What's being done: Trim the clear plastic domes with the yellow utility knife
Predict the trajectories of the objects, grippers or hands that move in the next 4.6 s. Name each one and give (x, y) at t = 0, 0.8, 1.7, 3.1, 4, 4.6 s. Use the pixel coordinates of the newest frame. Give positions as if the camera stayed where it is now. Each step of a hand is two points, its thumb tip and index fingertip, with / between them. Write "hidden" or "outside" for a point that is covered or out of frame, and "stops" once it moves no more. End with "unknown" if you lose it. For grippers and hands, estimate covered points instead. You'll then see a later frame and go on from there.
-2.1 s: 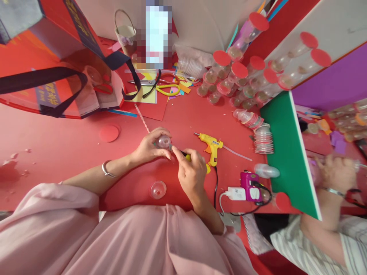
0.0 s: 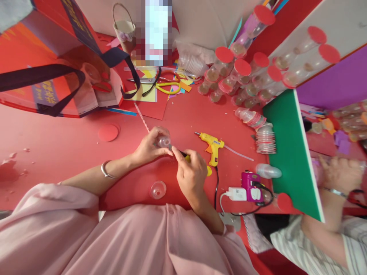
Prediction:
clear plastic dome with colored rim: (164, 142) (164, 143) (165, 143) (162, 143) (168, 143) (192, 166)
yellow utility knife: (188, 157) (188, 157) (188, 157) (192, 155) (198, 152) (207, 171)
left hand: (172, 156)/(166, 138) (173, 155)/(167, 140) (173, 155)/(168, 141) (167, 143)/(167, 146) (175, 151)/(171, 133) (163, 202)/(166, 184)
right hand: (183, 158)/(173, 148) (184, 159)/(172, 147) (184, 158)/(173, 148) (188, 156)/(178, 144) (188, 155)/(189, 138) (188, 168)/(195, 154)

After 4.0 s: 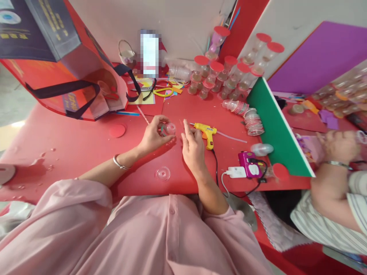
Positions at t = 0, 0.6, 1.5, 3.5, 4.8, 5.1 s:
clear plastic dome with colored rim: (167, 130) (187, 139) (196, 138) (206, 138) (172, 140) (172, 140)
clear plastic dome: (163, 173) (164, 173) (133, 126) stops
yellow utility knife: (192, 131) (200, 141) (209, 141) (227, 149) (192, 143) (194, 140)
left hand: (174, 136)/(168, 121) (169, 181)/(169, 164) (171, 150)/(160, 125) (215, 223)/(216, 221) (209, 225)/(193, 214) (178, 157)/(177, 147)
right hand: (184, 135)/(183, 121) (184, 139)/(189, 131) (195, 138)/(200, 129) (202, 138)/(209, 121) (183, 141)/(187, 134) (189, 136)/(189, 133)

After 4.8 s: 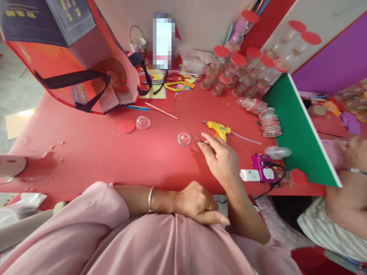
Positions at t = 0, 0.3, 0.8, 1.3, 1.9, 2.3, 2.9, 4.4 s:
clear plastic dome with colored rim: (184, 139) (184, 139) (174, 129) (172, 129) stops
yellow utility knife: (209, 144) (210, 140) (192, 129) (195, 136) (194, 139) stops
left hand: (224, 231)/(205, 217) (192, 158)/(190, 147) (177, 134)/(175, 124) (178, 134)/(172, 124) (180, 138)/(170, 124) (181, 142)/(169, 124) (181, 140)/(168, 124) (182, 138)/(171, 126)
right hand: (201, 142)/(202, 134) (205, 137)/(203, 132) (191, 131)/(192, 123) (188, 138)/(184, 130) (187, 141)/(180, 133) stops

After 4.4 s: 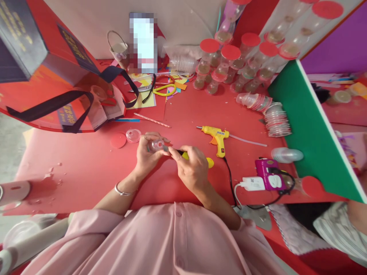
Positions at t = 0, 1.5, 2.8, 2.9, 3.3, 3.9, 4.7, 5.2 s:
left hand: (170, 154)/(158, 141) (171, 155)/(159, 142) (166, 151)/(161, 134) (167, 153)/(160, 133) (170, 154)/(161, 134) stops

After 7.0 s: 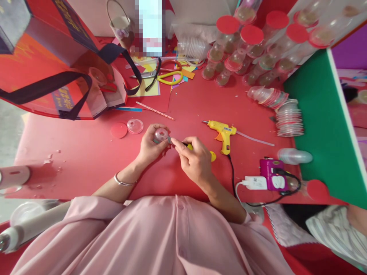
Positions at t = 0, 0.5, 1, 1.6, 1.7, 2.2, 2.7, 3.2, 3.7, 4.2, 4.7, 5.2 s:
left hand: (173, 140)/(165, 129) (172, 142)/(166, 130) (176, 147)/(168, 130) (175, 145)/(166, 131) (175, 145)/(166, 132) (175, 146)/(168, 133) (175, 146)/(168, 133) (175, 146)/(168, 133) stops

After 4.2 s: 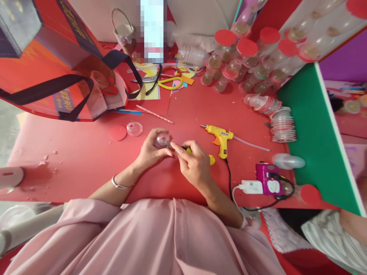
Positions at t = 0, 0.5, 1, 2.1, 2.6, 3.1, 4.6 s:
left hand: (173, 154)/(166, 133) (171, 151)/(165, 136) (172, 152)/(164, 134) (172, 151)/(164, 136) (171, 151)/(165, 136) (171, 150)/(165, 137) (169, 140)/(163, 130)
right hand: (180, 152)/(171, 143) (179, 152)/(169, 144) (179, 153)/(170, 145) (179, 153)/(170, 144) (180, 153)/(170, 144) (179, 153)/(169, 144) (188, 148)/(177, 137)

